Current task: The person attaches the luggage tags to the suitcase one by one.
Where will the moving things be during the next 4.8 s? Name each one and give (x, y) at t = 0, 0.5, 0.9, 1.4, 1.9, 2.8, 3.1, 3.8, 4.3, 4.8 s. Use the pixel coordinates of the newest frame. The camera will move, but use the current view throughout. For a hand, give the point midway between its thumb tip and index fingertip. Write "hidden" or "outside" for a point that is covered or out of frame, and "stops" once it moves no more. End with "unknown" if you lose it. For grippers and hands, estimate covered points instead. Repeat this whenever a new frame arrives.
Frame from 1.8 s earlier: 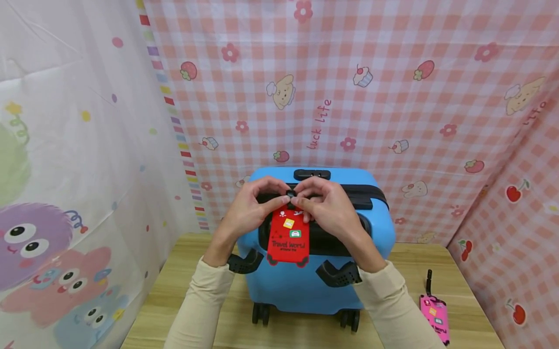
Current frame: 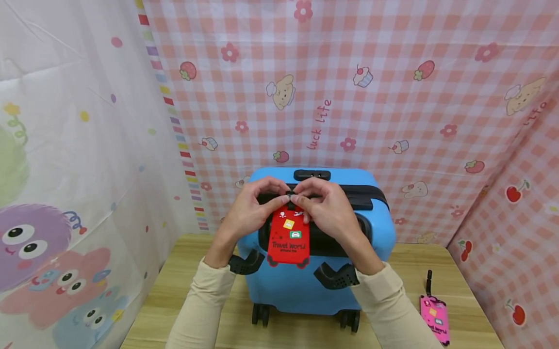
right hand: (291, 194) (290, 194) (291, 193) (292, 192) (292, 192) (313, 197) (348, 203) (413, 218) (428, 243) (438, 273)

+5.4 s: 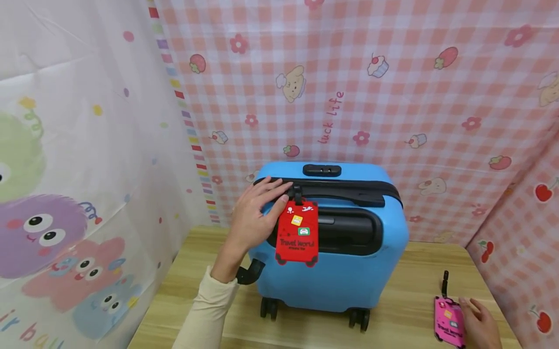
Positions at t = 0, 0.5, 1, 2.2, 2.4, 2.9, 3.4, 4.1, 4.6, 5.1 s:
pink luggage tag: (450, 322) (448, 320) (444, 322) (430, 330) (427, 328) (424, 325) (425, 298) (421, 276) (415, 268) (410, 271)
right hand: (459, 293) (450, 299) (444, 304) (420, 302) (417, 302) (419, 292) (426, 264) (427, 236) (427, 228) (422, 224)

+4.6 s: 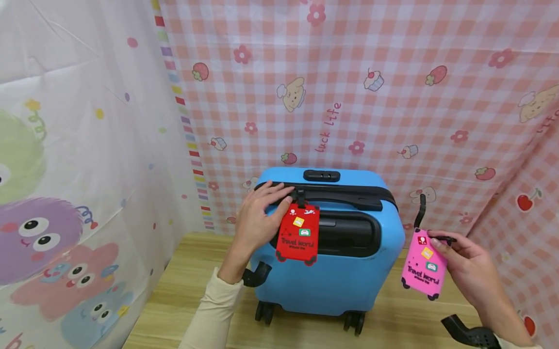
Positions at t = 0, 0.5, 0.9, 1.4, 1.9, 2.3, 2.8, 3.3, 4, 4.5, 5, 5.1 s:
pink luggage tag: (425, 264) (425, 262) (418, 263) (403, 271) (391, 276) (373, 261) (361, 250) (355, 239) (358, 241) (352, 241) stops
right hand: (421, 234) (417, 229) (405, 226) (387, 232) (369, 233) (356, 220) (348, 211) (344, 203) stops

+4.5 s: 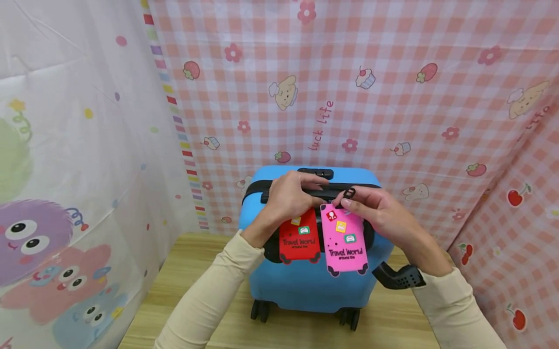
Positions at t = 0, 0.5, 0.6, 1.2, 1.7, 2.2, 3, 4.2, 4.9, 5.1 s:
left hand: (324, 190) (325, 186) (325, 185) (321, 178) (326, 175) (327, 186) (329, 189) (327, 191) stops
right hand: (333, 202) (332, 201) (333, 201) (332, 199) (331, 200) (330, 198) (337, 193) (333, 191) stops

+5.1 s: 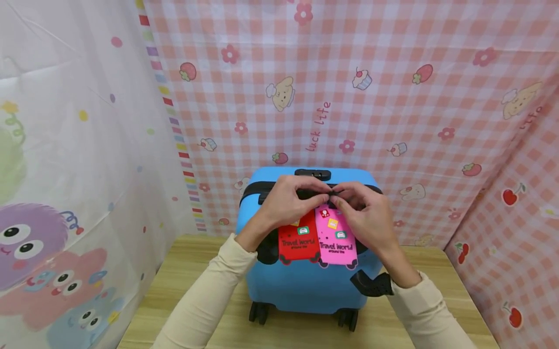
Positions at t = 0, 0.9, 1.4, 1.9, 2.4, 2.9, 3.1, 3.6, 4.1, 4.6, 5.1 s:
right hand: (328, 194) (331, 195) (330, 198) (331, 196) (335, 196) (337, 194) (338, 194) (340, 190) (338, 191) (333, 194) (331, 198)

